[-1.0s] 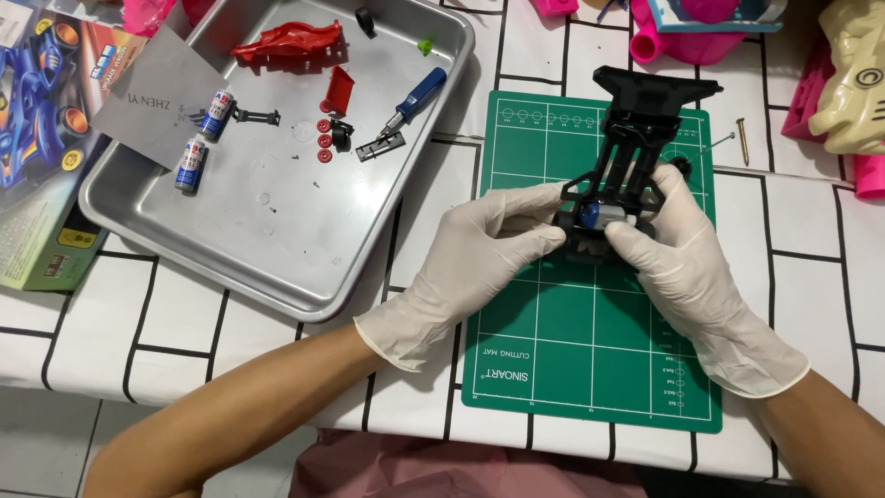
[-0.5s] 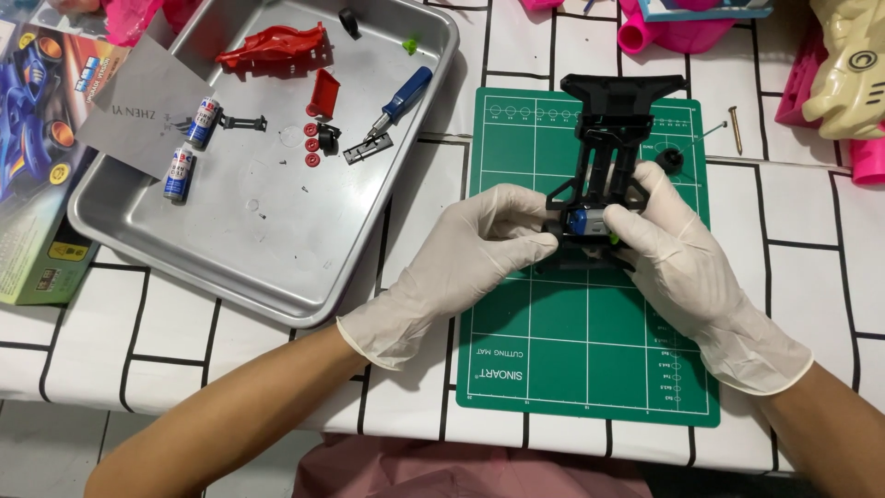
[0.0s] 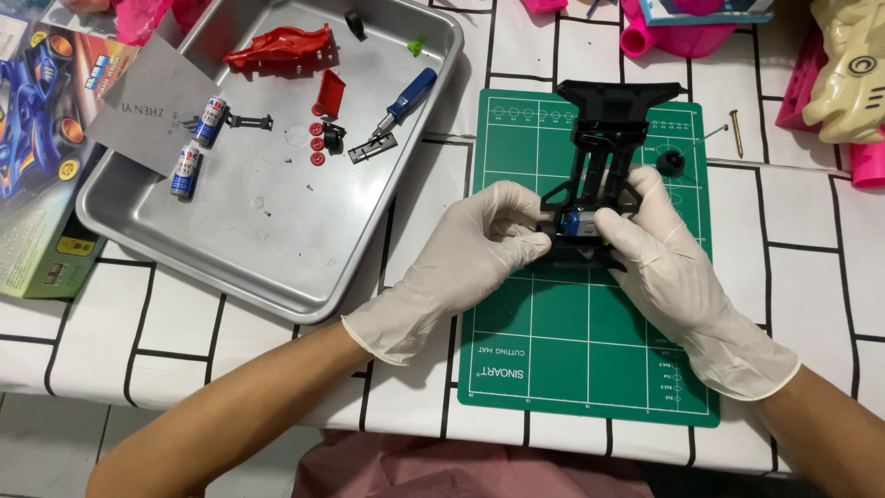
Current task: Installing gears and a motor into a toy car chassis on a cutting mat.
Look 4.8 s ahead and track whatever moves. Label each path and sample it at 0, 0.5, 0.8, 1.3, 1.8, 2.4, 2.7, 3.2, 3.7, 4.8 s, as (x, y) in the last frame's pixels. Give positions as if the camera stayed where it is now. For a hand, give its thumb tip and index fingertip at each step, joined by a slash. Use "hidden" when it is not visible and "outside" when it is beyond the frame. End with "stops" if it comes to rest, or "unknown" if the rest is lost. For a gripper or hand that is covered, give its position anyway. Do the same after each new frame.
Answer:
left hand: (547, 243)/(544, 222) (544, 242)/(552, 197) (546, 242)/(552, 214) (543, 233)/(552, 197) (554, 237)/(557, 215) (545, 235)/(537, 213) (544, 231)/(538, 211) (547, 233)/(535, 217) stops
right hand: (602, 211)/(596, 180) (610, 199)/(588, 161) (623, 197)/(595, 162) (626, 198)/(598, 152) (603, 223)/(591, 164) (598, 230)/(577, 166) (609, 226)/(578, 173) (608, 232)/(580, 168) (607, 231)/(577, 170) (613, 226)/(588, 167)

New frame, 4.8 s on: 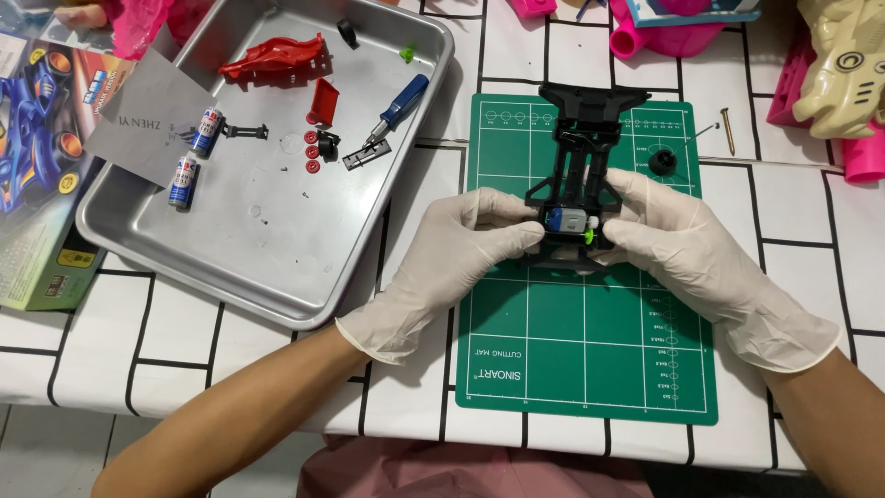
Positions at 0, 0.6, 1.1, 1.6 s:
left hand: (539, 234)/(533, 220) (532, 222)/(535, 210) (529, 219)/(535, 208) (534, 228)/(534, 219)
right hand: (606, 226)/(580, 168) (610, 227)/(591, 168) (602, 236)/(568, 186) (597, 244)/(568, 189)

